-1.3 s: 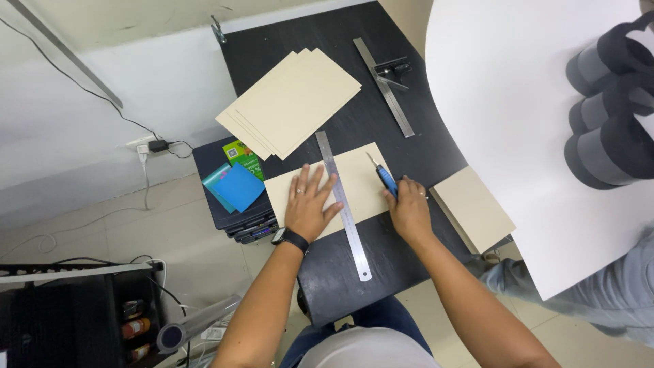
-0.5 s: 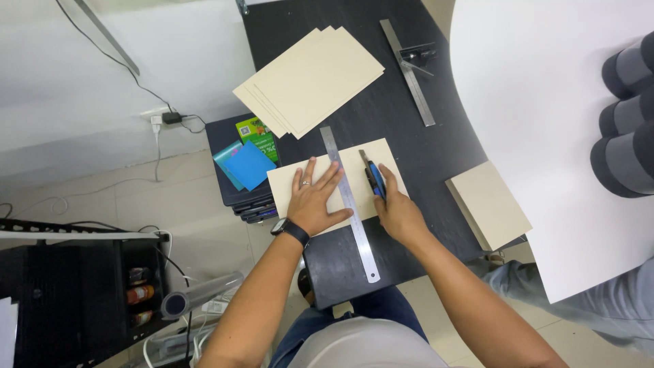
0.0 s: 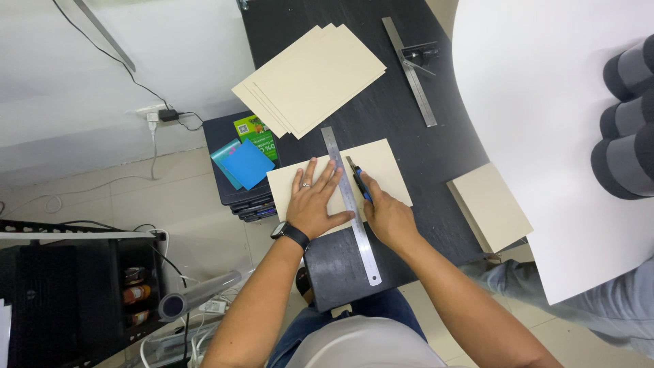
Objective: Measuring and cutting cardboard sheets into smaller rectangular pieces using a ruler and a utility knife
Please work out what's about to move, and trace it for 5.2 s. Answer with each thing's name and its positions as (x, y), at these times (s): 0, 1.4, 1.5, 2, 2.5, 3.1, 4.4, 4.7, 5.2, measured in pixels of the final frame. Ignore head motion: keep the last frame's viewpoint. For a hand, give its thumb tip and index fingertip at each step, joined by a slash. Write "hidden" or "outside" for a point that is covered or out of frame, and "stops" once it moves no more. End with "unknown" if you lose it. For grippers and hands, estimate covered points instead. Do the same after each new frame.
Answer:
blue utility knife: (361, 183) (383, 243) (383, 241) (381, 241) (377, 239) (357, 173) (357, 172) (356, 170) (385, 242)
right hand: (368, 204)/(363, 178) (392, 266)/(387, 234) (390, 263)/(388, 230) (390, 265)/(388, 231) (390, 269)/(384, 233) (367, 193)/(362, 168) (365, 190)/(360, 166) (367, 189)/(360, 167) (398, 271)/(387, 240)

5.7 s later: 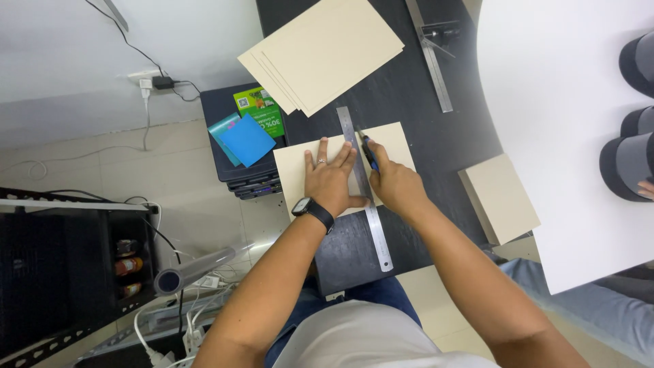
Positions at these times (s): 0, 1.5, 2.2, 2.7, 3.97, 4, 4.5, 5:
blue utility knife: (370, 154) (401, 193) (369, 173) (386, 230) (405, 171) (402, 169) (414, 158) (460, 134)
beige cardboard sheet: (346, 173) (346, 173) (346, 173) (346, 173) (346, 173) (346, 173) (324, 182) (320, 185)
beige cardboard rectangle: hidden hidden hidden (390, 162) (386, 165) (386, 164) (388, 164) (408, 153)
left hand: (368, 204)/(353, 152) (369, 204)/(353, 152) (367, 202)/(354, 151) (370, 203)/(354, 148) (367, 204)/(352, 153) (367, 204)/(351, 153) (316, 183)/(273, 157) (296, 194)/(266, 164)
right hand: (377, 175)/(372, 149) (405, 217)/(403, 187) (377, 199)/(374, 172) (394, 261)/(393, 225) (385, 197)/(416, 163) (381, 194)/(414, 159) (395, 185)/(424, 173) (430, 166)/(450, 153)

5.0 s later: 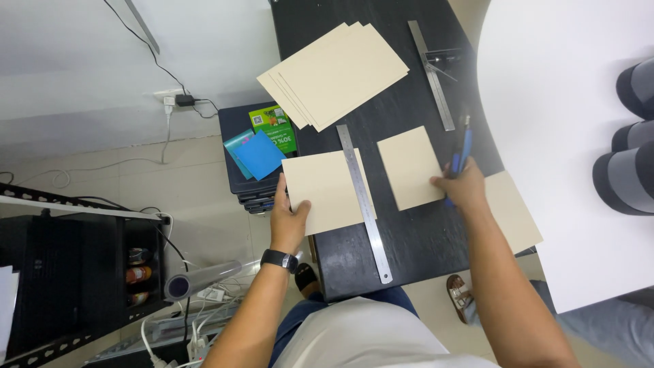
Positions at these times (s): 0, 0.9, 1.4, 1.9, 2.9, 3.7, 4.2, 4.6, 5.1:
blue utility knife: (461, 151) (380, 220) (386, 187) (370, 182) (366, 174) (385, 223) stops
beige cardboard sheet: (328, 191) (351, 182) stops
left hand: (305, 202)/(278, 173) (340, 205)/(306, 172) (352, 208)/(350, 170) (356, 214)/(346, 173) (364, 213)/(352, 172) stops
right hand: (433, 181)/(452, 169) (367, 248)/(380, 233) (381, 205)/(391, 192) (375, 200)/(369, 170) (377, 192)/(368, 169) (392, 248)/(387, 217) stops

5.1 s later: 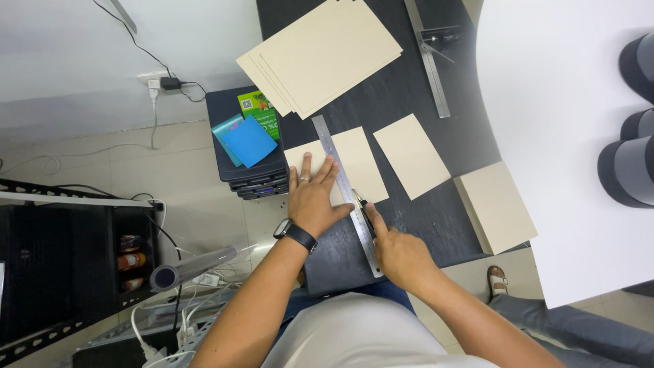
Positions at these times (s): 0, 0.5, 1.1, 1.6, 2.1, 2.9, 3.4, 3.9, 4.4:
blue utility knife: (367, 217) (366, 216) (366, 216) (361, 177) (350, 173) (348, 172) (349, 157) (344, 159) (377, 238)
right hand: (379, 241)/(372, 209) (380, 242)/(371, 208) (379, 243)/(370, 209) (367, 201)/(364, 168) (356, 196)/(353, 163) (357, 195)/(352, 165) (355, 177)/(351, 146) (354, 179)/(345, 152) (387, 263)/(381, 228)

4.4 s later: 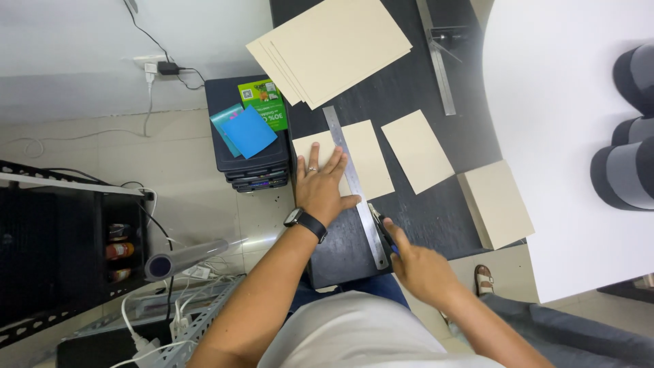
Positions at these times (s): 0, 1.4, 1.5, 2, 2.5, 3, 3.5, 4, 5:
blue utility knife: (385, 231) (390, 195) (371, 160) (359, 167) (394, 216) (356, 151) (383, 230) (393, 177) (373, 189)
left hand: (360, 199)/(345, 155) (362, 202)/(345, 158) (361, 201)/(346, 157) (360, 201)/(346, 157) (360, 202)/(345, 157) (360, 201)/(346, 157) (360, 201)/(346, 156) (349, 184)/(329, 149) (313, 148)/(309, 128)
right hand: (395, 256)/(389, 221) (397, 219)/(389, 187) (375, 182)/(372, 150) (366, 191)/(360, 163) (399, 240)/(391, 210) (362, 171)/(354, 145) (393, 257)/(387, 220) (387, 201)/(396, 166) (369, 216)/(375, 177)

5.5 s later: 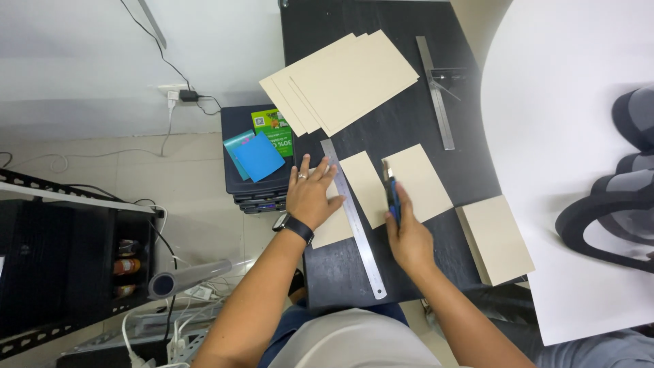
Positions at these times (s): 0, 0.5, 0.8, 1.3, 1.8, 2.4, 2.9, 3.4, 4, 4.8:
blue utility knife: (392, 194) (381, 201) (366, 191) (346, 188) (344, 187) (369, 202) (391, 201) (450, 238) (453, 244) (365, 207)
beige cardboard sheet: (327, 208) (327, 205) (325, 208) (325, 208) (325, 208) (324, 207) (303, 184) (412, 190) (448, 167) (462, 164)
beige cardboard rectangle: (419, 183) (419, 183) (419, 183) (419, 183) (419, 183) (419, 183) (419, 183) (419, 183) (452, 167) (464, 165)
left hand: (343, 199)/(334, 168) (343, 210)/(333, 169) (343, 211)/(332, 173) (345, 212)/(332, 173) (345, 214)/(333, 173) (324, 214)/(302, 168) (296, 145)/(296, 127) (398, 180)/(390, 155) (430, 136)/(429, 133) (313, 179)/(314, 169)
right hand: (387, 216)/(398, 185) (379, 222)/(387, 191) (368, 212)/(370, 177) (352, 210)/(352, 181) (354, 208)/(350, 179) (371, 226)/(376, 192) (387, 223)/(398, 191) (441, 234)/(445, 232) (442, 244)/(443, 240) (357, 226)/(374, 213)

